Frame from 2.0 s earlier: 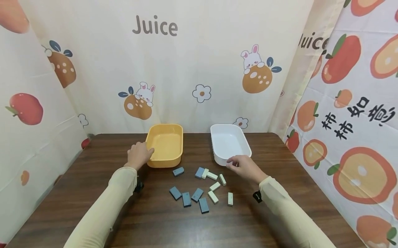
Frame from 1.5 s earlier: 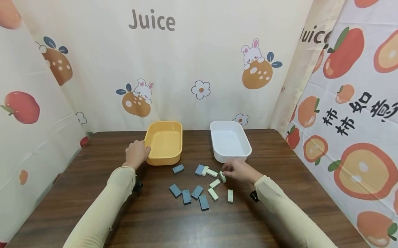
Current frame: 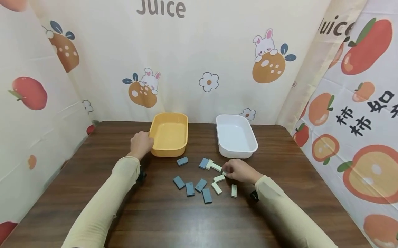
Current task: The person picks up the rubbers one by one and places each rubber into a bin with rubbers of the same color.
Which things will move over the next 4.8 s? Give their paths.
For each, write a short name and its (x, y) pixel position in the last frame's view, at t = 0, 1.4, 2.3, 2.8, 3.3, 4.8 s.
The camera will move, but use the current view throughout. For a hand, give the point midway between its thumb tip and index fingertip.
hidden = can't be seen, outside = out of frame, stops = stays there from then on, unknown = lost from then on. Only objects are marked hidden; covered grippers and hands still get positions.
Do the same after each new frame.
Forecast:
pale green rubber: (225, 173) (233, 155) (236, 145) (235, 144) (234, 148) (234, 150)
right hand: (225, 174) (231, 159) (235, 147) (235, 146) (235, 150) (236, 143)

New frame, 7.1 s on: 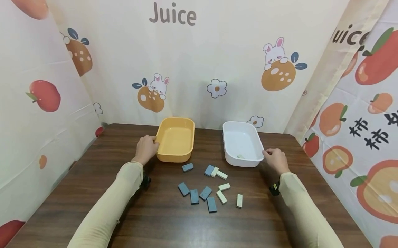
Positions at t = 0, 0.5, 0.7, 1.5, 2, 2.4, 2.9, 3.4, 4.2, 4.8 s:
left hand: (155, 139) (159, 140) (163, 140) (181, 144) (188, 150) (193, 157) (193, 163) (189, 171) stops

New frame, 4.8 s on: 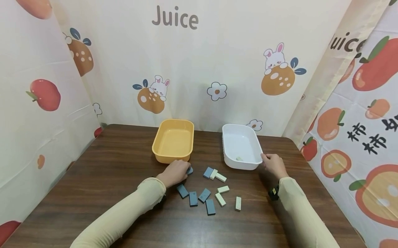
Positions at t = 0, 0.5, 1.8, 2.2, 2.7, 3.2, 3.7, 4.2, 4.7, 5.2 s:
blue rubber: (190, 171) (190, 172) (182, 144) (175, 144) (173, 147) (175, 151) stops
left hand: (186, 174) (187, 175) (183, 147) (174, 146) (172, 150) (172, 153) (173, 152) (174, 146) (171, 146) (163, 144)

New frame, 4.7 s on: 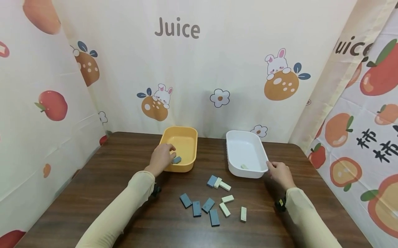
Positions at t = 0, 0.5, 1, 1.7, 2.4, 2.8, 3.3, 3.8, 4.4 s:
left hand: (174, 153) (166, 151) (160, 151) (157, 152) stops
right hand: (269, 167) (269, 167) (269, 168) (269, 167) (270, 170) (269, 168) (260, 166) (246, 170) (230, 180)

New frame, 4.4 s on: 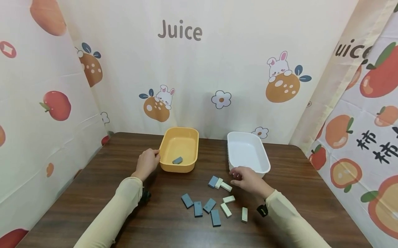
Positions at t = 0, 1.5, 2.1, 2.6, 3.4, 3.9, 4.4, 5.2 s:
pale green rubber: (226, 187) (225, 186) (224, 185) (225, 182) (236, 169) (243, 164) (247, 163) (248, 165)
right hand: (231, 180) (225, 189) (224, 188) (225, 184) (236, 171) (243, 167) (248, 164) (251, 167)

